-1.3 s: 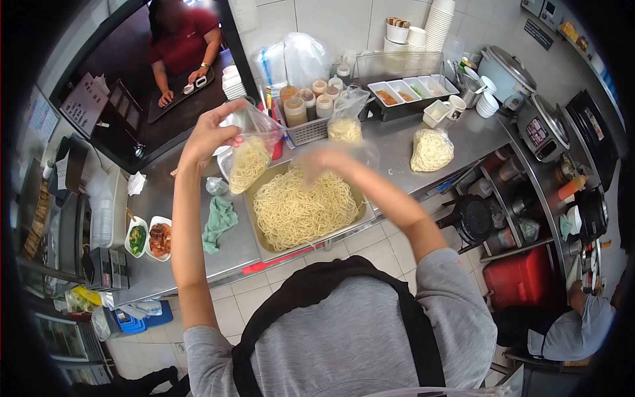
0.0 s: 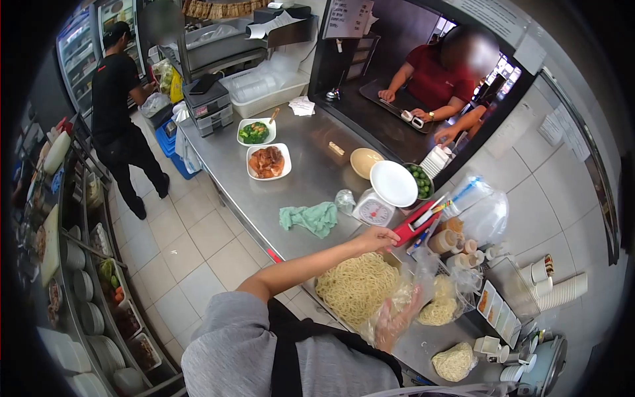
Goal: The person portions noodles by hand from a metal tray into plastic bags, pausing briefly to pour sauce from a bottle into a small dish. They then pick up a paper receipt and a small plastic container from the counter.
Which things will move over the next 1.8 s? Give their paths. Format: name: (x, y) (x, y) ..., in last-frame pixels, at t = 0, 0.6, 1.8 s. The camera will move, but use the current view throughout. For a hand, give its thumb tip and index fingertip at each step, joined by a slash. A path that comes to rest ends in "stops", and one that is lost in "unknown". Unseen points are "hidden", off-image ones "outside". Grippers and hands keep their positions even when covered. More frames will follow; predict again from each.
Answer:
left hand: (396, 244)/(400, 242) (275, 132)/(282, 130) (209, 70)/(216, 68)
right hand: (376, 301)/(406, 285) (357, 291)/(375, 276) (268, 8)/(270, 5)

